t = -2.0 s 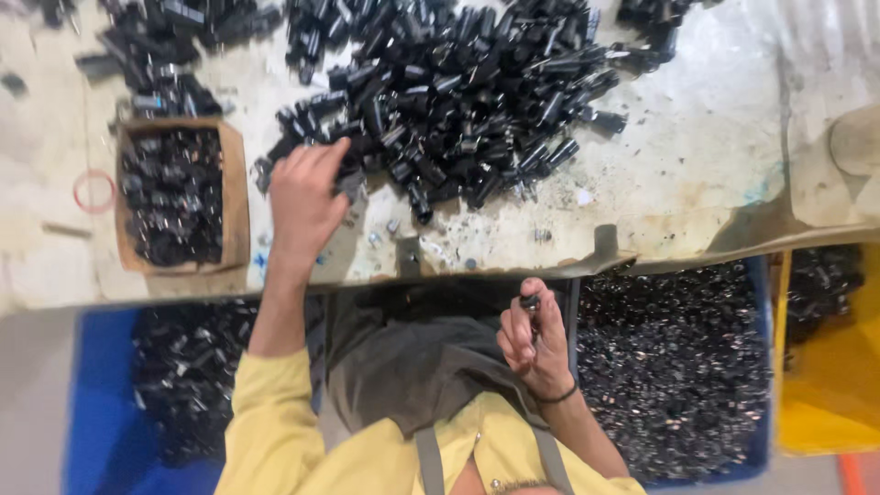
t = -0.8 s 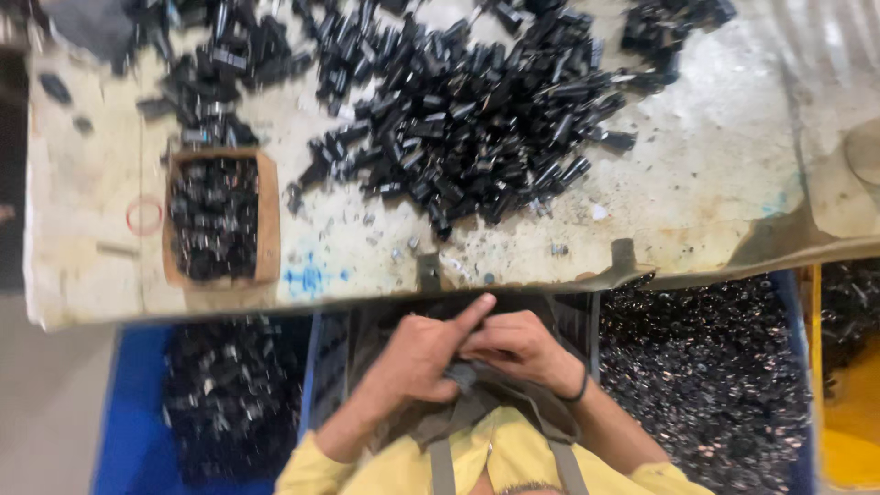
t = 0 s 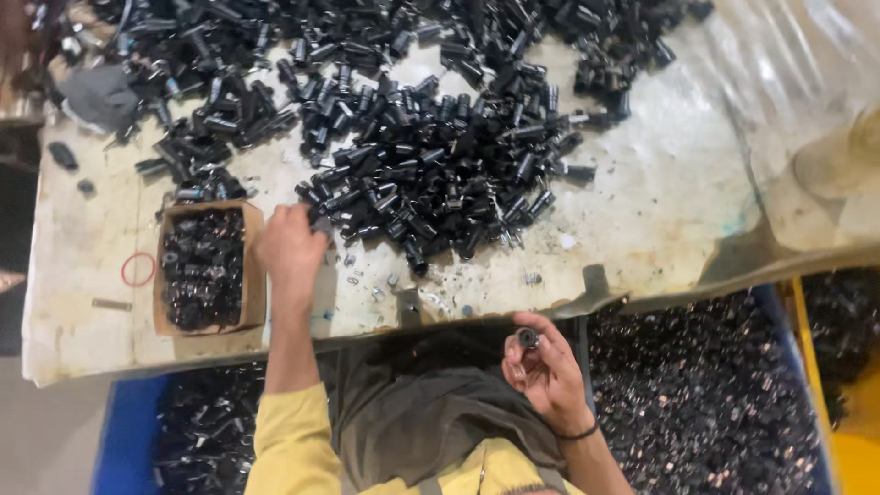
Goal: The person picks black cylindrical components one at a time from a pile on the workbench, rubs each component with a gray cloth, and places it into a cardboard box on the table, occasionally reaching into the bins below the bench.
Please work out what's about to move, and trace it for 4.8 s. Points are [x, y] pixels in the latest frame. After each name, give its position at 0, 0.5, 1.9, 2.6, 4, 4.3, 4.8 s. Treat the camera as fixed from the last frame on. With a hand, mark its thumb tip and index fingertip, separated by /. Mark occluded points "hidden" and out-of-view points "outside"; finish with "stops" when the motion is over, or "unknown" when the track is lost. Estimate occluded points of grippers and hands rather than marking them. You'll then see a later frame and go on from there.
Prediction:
small gray cloth: [322, 226] [442, 376] hidden [415, 256] [476, 410] [474, 422] [348, 330]
black cylindrical component: hidden hidden hidden [391, 251] [469, 385] hidden hidden
small black round cap: [527, 338] [497, 346] hidden hidden hidden hidden hidden
handful of small black caps: hidden hidden hidden [717, 380] hidden hidden [491, 362]
left hand: [312, 224]/[305, 203] [451, 362]/[441, 330] [450, 229]/[463, 177] [429, 241]/[416, 232] [482, 410]/[475, 323] [468, 434]/[488, 334] [355, 315]/[319, 289]
right hand: [545, 335]/[522, 317] [509, 349]/[516, 329] [626, 335]/[668, 326] [748, 351]/[732, 341] [476, 390]/[479, 374] [483, 403]/[474, 389] [494, 321]/[471, 335]

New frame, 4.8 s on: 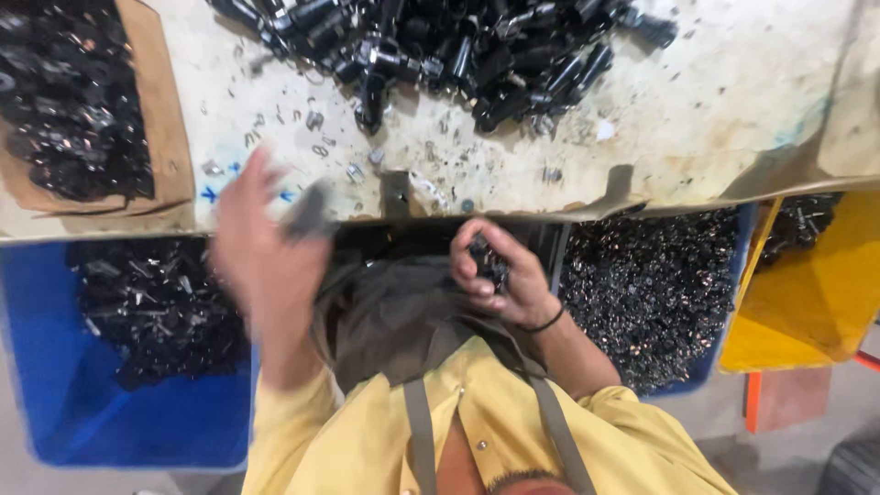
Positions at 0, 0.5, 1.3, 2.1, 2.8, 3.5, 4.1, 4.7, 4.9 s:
small gray cloth: [311, 210] [294, 158] [457, 279] [458, 309] [412, 205] [360, 85] [454, 259] [457, 287] [386, 279]
black cylindrical component: hidden [317, 114] [440, 260] hidden hidden hidden hidden hidden hidden
black cylindrical component: hidden hidden hidden hidden hidden [360, 44] [451, 231] hidden hidden
handful of small black caps: [488, 263] [502, 252] [512, 259] [511, 243] [510, 231] [505, 237] [518, 233] [510, 236] [508, 237]
left hand: [319, 190]/[265, 150] [316, 135]/[297, 66] [472, 267]/[461, 241] [451, 303]/[484, 212] [262, 268]/[207, 202] [346, 76]/[353, 7] [465, 246]/[467, 201] [445, 285]/[488, 197] [365, 282]/[375, 204]
right hand: [500, 216]/[468, 228] [516, 215]/[491, 208] [492, 258]/[486, 245] [460, 289]/[461, 280] [527, 203]/[501, 188] [520, 212]/[497, 195] [512, 233]/[516, 211] [462, 267]/[461, 260] [461, 246]/[457, 237]

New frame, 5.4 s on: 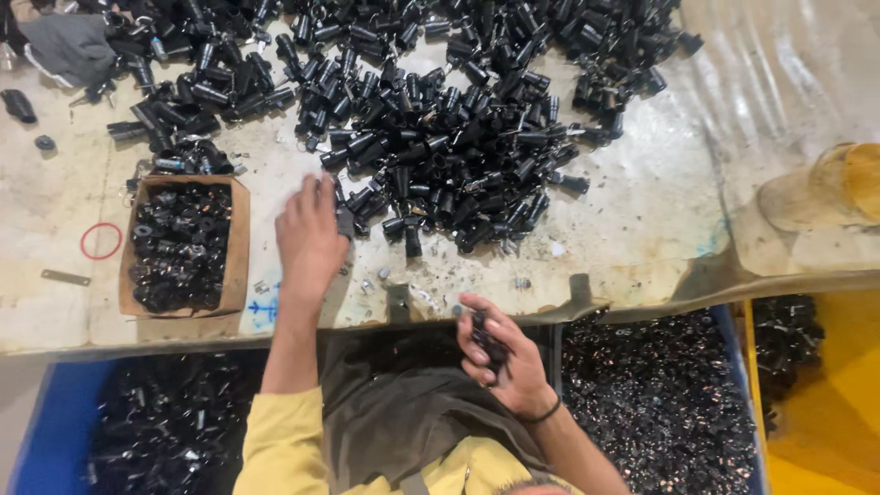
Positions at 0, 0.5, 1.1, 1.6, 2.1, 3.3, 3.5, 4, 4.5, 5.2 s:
small gray cloth: [345, 223] [332, 243] [448, 397] [176, 297] [366, 336] [454, 410] [453, 409] [338, 386] [346, 340] [357, 265]
black cylindrical component: hidden [327, 227] [434, 371] hidden hidden hidden hidden hidden hidden hidden
black cylindrical component: hidden hidden hidden hidden [356, 317] [449, 380] hidden hidden hidden hidden
left hand: [335, 232]/[320, 175] [328, 242]/[318, 218] [462, 375]/[452, 330] [174, 286]/[202, 260] [371, 313]/[366, 297] [458, 409]/[467, 333] [449, 414]/[468, 327] [334, 399]/[339, 340] [386, 248]/[390, 212] [362, 247]/[376, 243]
right hand: [494, 324]/[468, 307] [504, 327]/[493, 313] [482, 357]/[489, 346] [507, 329]/[492, 317] [496, 321]/[462, 319] [454, 385]/[460, 368] [459, 384]/[458, 370] [467, 341]/[452, 332] [509, 326]/[484, 304] [505, 321]/[501, 315]

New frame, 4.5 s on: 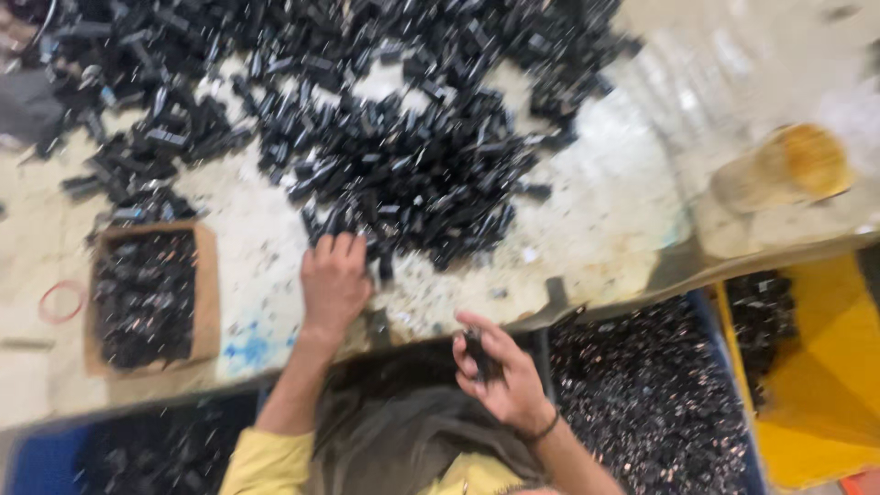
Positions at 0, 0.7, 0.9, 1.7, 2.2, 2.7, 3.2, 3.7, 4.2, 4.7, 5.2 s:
small gray cloth: [327, 373] [330, 297] [422, 371] [412, 411] [382, 312] [346, 350] [445, 409] [427, 401] [364, 415] [360, 256] [320, 305]
black cylindrical component: hidden [347, 300] [408, 357] hidden hidden hidden hidden hidden hidden hidden hidden
black cylindrical component: [385, 268] [385, 268] [385, 268] [385, 268] [385, 268] [375, 316] [431, 378] [414, 377] hidden hidden hidden
handful of small black caps: [481, 355] [473, 345] [465, 351] [463, 353] [463, 354] [477, 367] hidden hidden hidden [451, 353] [455, 343]
left hand: [360, 274]/[360, 238] [332, 279]/[346, 273] [426, 353]/[411, 310] [393, 421]/[407, 334] [370, 319]/[362, 274] [391, 344]/[390, 318] [443, 409]/[446, 328] [426, 398]/[432, 317] [357, 422]/[361, 355] [342, 258]/[339, 225] [348, 291]/[332, 277]
right hand: [489, 338]/[463, 319] [484, 334]/[479, 328] [470, 350]/[471, 341] [431, 387]/[423, 383] [475, 337]/[446, 330] [499, 366]/[490, 352] [446, 386]/[442, 376] [426, 377]/[426, 371] [448, 377]/[439, 368] [467, 344]/[438, 328] [472, 339]/[464, 332]

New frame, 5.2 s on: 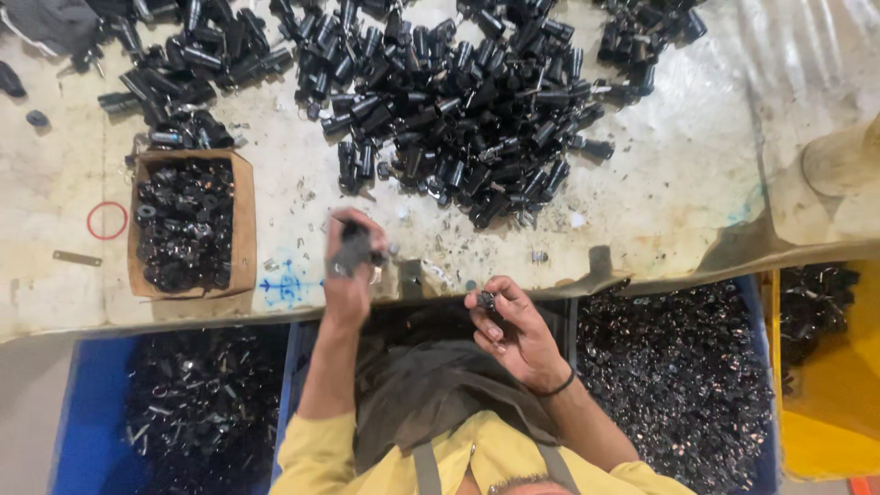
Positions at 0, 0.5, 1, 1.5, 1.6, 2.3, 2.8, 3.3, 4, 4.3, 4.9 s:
small gray cloth: [352, 252] [462, 357] [328, 355] [351, 160] [363, 160] [445, 324] [465, 366] [442, 379] [279, 387] [380, 218] [354, 241]
black cylindrical component: [366, 252] [458, 329] hidden hidden hidden hidden hidden hidden hidden hidden hidden
black cylindrical component: hidden hidden hidden hidden hidden [433, 308] [459, 341] [439, 351] hidden hidden hidden
black cylindrical component: hidden hidden hidden hidden hidden [385, 176] [385, 176] [385, 176] [385, 176] [385, 176] [331, 238]
handful of small black caps: [488, 304] [494, 310] [501, 316] [507, 321] [518, 311] [496, 303] hidden hidden [546, 301] [483, 303] [510, 287]
left hand: [381, 239]/[366, 223] [459, 350]/[476, 272] [332, 366]/[325, 312] [351, 167]/[336, 144] [356, 157]/[344, 137] [461, 306]/[453, 291] [469, 356]/[484, 281] [454, 368]/[460, 287] [291, 376]/[255, 325] [364, 234]/[354, 186] [357, 237]/[333, 219]
right hand: [506, 302]/[498, 294] [467, 336]/[468, 326] [498, 296]/[495, 284] [517, 308]/[495, 300] [533, 300]/[511, 298] [508, 307]/[504, 292] [471, 348]/[470, 337] [453, 359]/[452, 350] [534, 277]/[526, 273] [499, 291]/[470, 285] [530, 288]/[516, 275]

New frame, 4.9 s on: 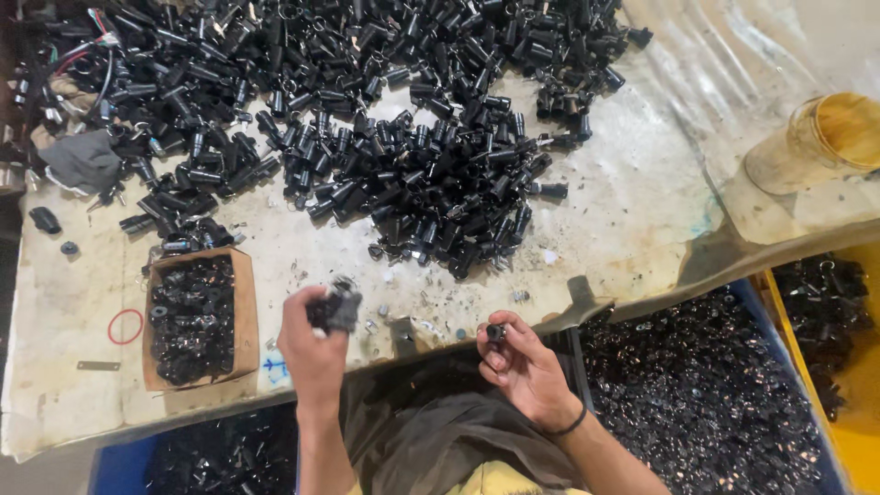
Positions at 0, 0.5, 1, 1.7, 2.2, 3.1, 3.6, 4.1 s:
small gray cloth: [344, 312] [409, 381] [457, 413] [313, 461] [371, 221] hidden hidden hidden
black cylindrical component: [320, 312] [398, 364] [448, 387] hidden hidden hidden hidden hidden
handful of small black caps: [495, 333] [470, 358] hidden hidden hidden hidden hidden hidden
left hand: [346, 309]/[322, 296] [429, 364]/[417, 350] [454, 409]/[463, 327] [319, 474]/[304, 422] [376, 213]/[348, 144] unknown
right hand: [514, 330]/[499, 320] [484, 361]/[483, 348] [462, 394]/[457, 382] [443, 398]/[428, 371] [641, 345]/[672, 325] [648, 369]/[675, 352] [654, 362]/[679, 342] [662, 375]/[690, 360]

